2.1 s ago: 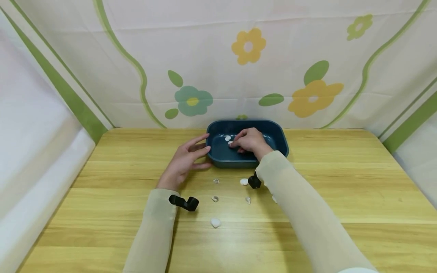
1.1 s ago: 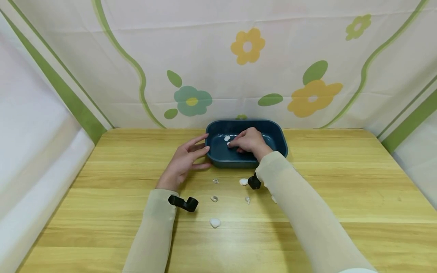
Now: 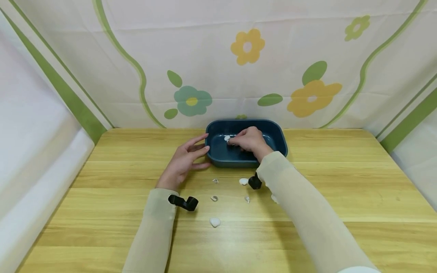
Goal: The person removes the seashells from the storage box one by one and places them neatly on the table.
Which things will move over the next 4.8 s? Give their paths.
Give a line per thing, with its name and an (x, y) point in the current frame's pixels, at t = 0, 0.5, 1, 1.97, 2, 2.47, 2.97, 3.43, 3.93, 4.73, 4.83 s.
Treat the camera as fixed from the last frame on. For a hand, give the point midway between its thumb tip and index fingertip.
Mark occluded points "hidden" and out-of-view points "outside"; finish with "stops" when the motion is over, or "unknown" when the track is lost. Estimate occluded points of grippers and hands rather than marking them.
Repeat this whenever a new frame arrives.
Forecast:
white seashell: (229, 142) (237, 136) (238, 145) (245, 198) (246, 200) (249, 212) (250, 216) stops
right hand: (231, 142) (240, 137) (240, 147) (248, 202) (248, 203) (251, 217) (250, 221) (251, 221) unknown

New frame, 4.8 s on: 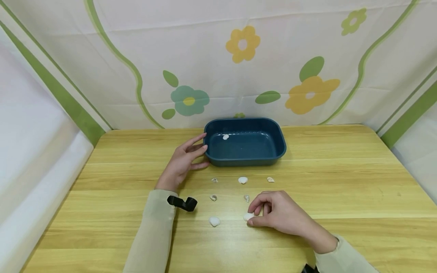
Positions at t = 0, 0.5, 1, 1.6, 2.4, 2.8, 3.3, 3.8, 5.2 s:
white seashell: (225, 136) (225, 136) (225, 136) (225, 136) (227, 141) (227, 142) (227, 142) (225, 143) (254, 156)
right hand: (250, 220) (247, 193) (230, 138) (226, 138) (227, 141) (226, 142) (226, 142) (225, 143) (254, 158)

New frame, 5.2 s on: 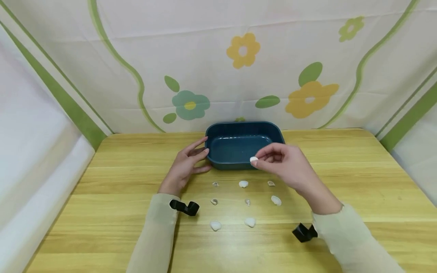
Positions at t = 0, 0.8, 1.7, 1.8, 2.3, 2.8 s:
white seashell: (254, 159) (274, 201) (279, 216) (279, 216) (279, 217) (281, 219)
right hand: (255, 162) (275, 204) (280, 220) stops

